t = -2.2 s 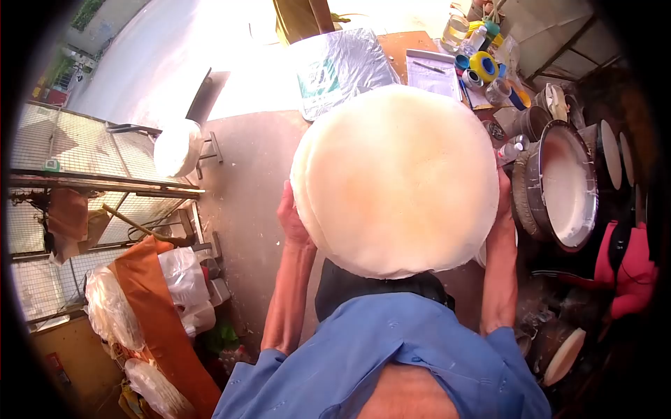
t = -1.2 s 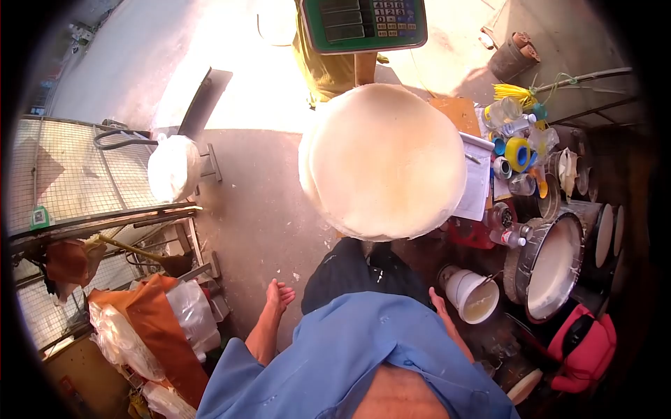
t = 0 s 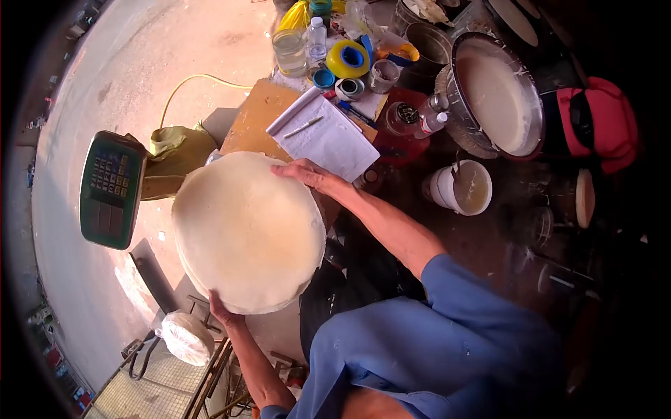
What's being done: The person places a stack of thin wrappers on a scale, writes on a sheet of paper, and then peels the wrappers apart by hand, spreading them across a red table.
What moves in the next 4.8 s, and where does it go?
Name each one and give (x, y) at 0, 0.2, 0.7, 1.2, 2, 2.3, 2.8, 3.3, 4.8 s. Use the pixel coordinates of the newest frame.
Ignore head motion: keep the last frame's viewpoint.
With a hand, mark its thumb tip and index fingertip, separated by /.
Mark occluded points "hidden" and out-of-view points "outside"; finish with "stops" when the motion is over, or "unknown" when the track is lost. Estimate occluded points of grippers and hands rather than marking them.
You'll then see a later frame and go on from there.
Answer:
stack of thin round wrappers: (248, 233) (247, 233) (269, 275) (390, 324) (527, 345) (549, 351) (565, 340) (574, 341) (561, 376)
left hand: (210, 291)/(216, 276) (211, 290)/(216, 276) (213, 308)/(220, 292) (302, 318)/(308, 306) (540, 321)/(534, 316) (563, 328)/(557, 326) (578, 322)/(574, 321) (585, 323)/(582, 324) (568, 367)/(566, 367)
right hand: (274, 169)/(273, 182) (271, 181)/(276, 185) (313, 264)/(313, 253) (439, 333)/(433, 320) (528, 365)/(522, 361) (546, 373)/(541, 369) (566, 357)/(561, 355) (575, 357)/(572, 355) (559, 386)/(557, 385)

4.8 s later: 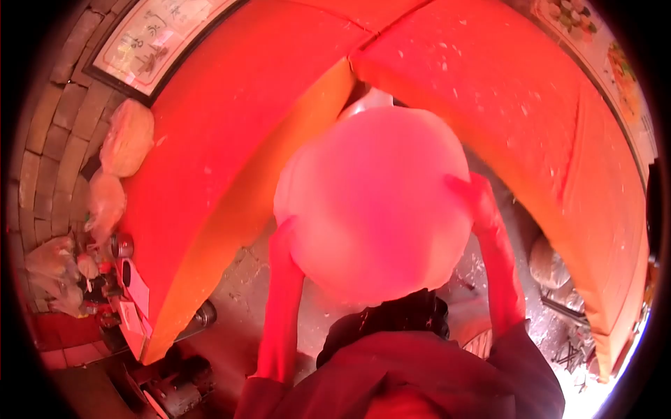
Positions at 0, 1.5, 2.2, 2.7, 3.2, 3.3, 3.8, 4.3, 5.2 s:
stack of thin round wrappers: (372, 204) (361, 35) stops
black pen: hidden hidden (122, 300) (117, 306) (125, 312) stops
left hand: (296, 228)/(300, 219) (254, 372)/(258, 369) (170, 351)/(171, 352) (139, 322)/(135, 323) stops
right hand: (450, 180)/(441, 180) (168, 305)/(174, 303) (127, 300)/(127, 300) (122, 313)/(122, 310) (130, 318)/(129, 317) stops

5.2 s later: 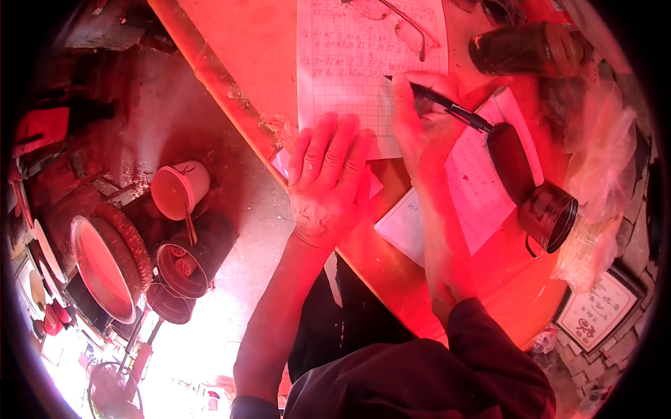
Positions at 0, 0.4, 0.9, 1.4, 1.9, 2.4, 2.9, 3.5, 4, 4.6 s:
black pen: (442, 103) (453, 94) (482, 119) hidden hidden hidden hidden hidden hidden hidden
thin round wrapper: hidden hidden hidden hidden hidden hidden hidden (463, 380) (464, 388) (439, 407)
left hand: (359, 166)/(363, 131) (361, 166)/(365, 135) (367, 178)/(372, 142) (372, 292)/(379, 283) (414, 394)/(419, 391) (464, 394)/(463, 391) (475, 391)/(474, 388) (471, 398)/(473, 394) (469, 392)/(471, 386) (472, 401)/(474, 396)
right hand: (398, 79)/(404, 82) (408, 74)/(414, 79) (461, 145)/(487, 132) (374, 379)/(381, 372) (388, 409)/(390, 405) (417, 412)/(417, 410) (453, 410)/(453, 409) (464, 402)/(467, 398) (460, 412)/(462, 410) (463, 407)/(466, 405)

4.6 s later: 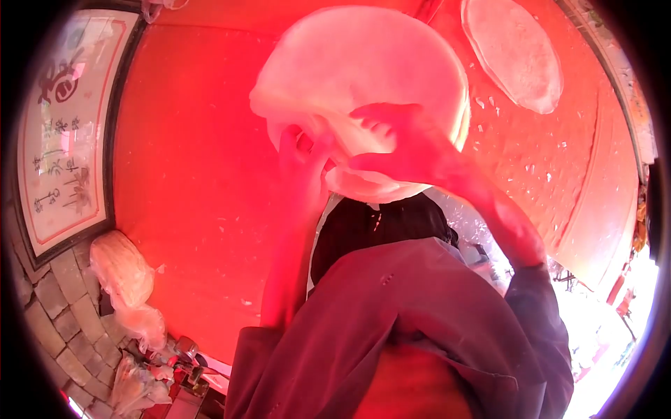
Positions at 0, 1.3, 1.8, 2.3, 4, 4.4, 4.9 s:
thin round wrapper: (359, 84) (487, 23) (552, 42) stops
thin round wrapper: hidden hidden (368, 85) (364, 80) outside stops
thin round wrapper: hidden hidden hidden hidden (350, 57) outside outside
left hand: (320, 135)/(314, 120) (308, 170)/(314, 156) (327, 145)/(320, 120) (308, 169)/(306, 152) (307, 171)/(314, 156) (315, 161)/(316, 143) (325, 155)/(319, 139)
right hand: (381, 141)/(370, 110) (582, 31)/(579, 28) (369, 150)/(366, 122) (377, 68)/(376, 63) (426, 3)/outside outside (362, 131)/(353, 107)

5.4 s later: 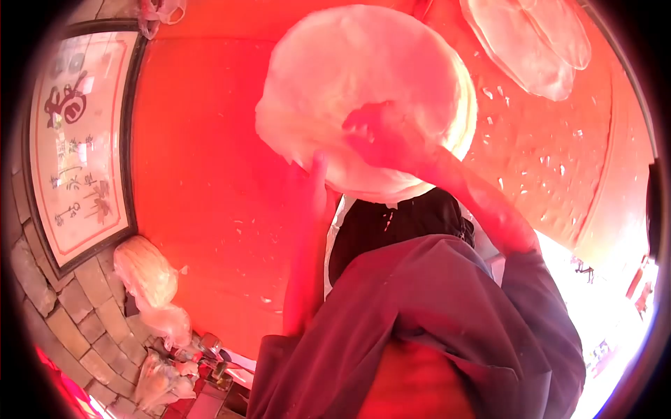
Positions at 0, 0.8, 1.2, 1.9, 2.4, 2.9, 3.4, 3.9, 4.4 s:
thin round wrapper: (359, 89) (563, 108) (561, 113) stops
thin round wrapper: hidden hidden (412, 105) (450, 76) (531, 8) (599, 69) (616, 74) (589, 73) (575, 74)
left hand: (318, 155)/(315, 137) (307, 173)/(318, 151) (320, 160)/(319, 142) (298, 169)/(314, 152) (328, 165)/(332, 153) (315, 169)/(321, 149) (322, 159)/(322, 140) (313, 164)/(321, 154) (331, 158)/(321, 137)
right hand: (341, 163)/(343, 143) (571, 153)/(583, 160) (351, 177)/(346, 151) (360, 142)/(357, 141) (559, 29)/(544, 17) (585, 103)/(587, 101) (451, 80)/(456, 70) (578, 82)/(579, 79) (474, 92)/(471, 72)

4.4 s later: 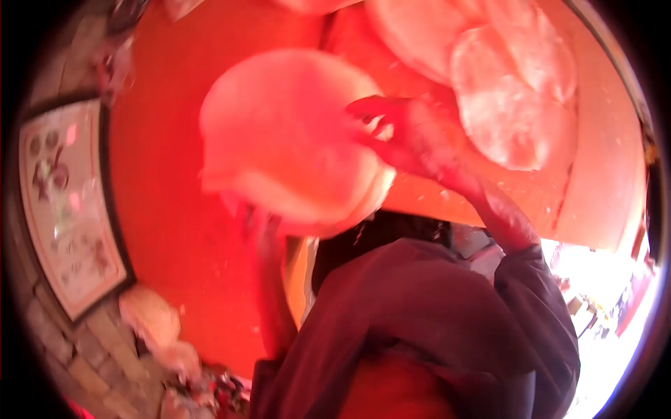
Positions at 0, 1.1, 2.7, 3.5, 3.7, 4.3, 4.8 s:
thin round wrapper: (291, 131) (256, 159) (546, 59) outside outside outside hidden
thin round wrapper: hidden hidden hidden hidden (301, 119) (296, 112) (272, 144)
left hand: (258, 214)/(249, 195) (267, 213)/(256, 200) (262, 230)/(267, 208) (273, 217)/(262, 197) (272, 207)/(264, 189) (255, 222)/(264, 203) (257, 212)/(256, 197)
right hand: (359, 130)/(357, 106) (286, 220)/(265, 170) unknown

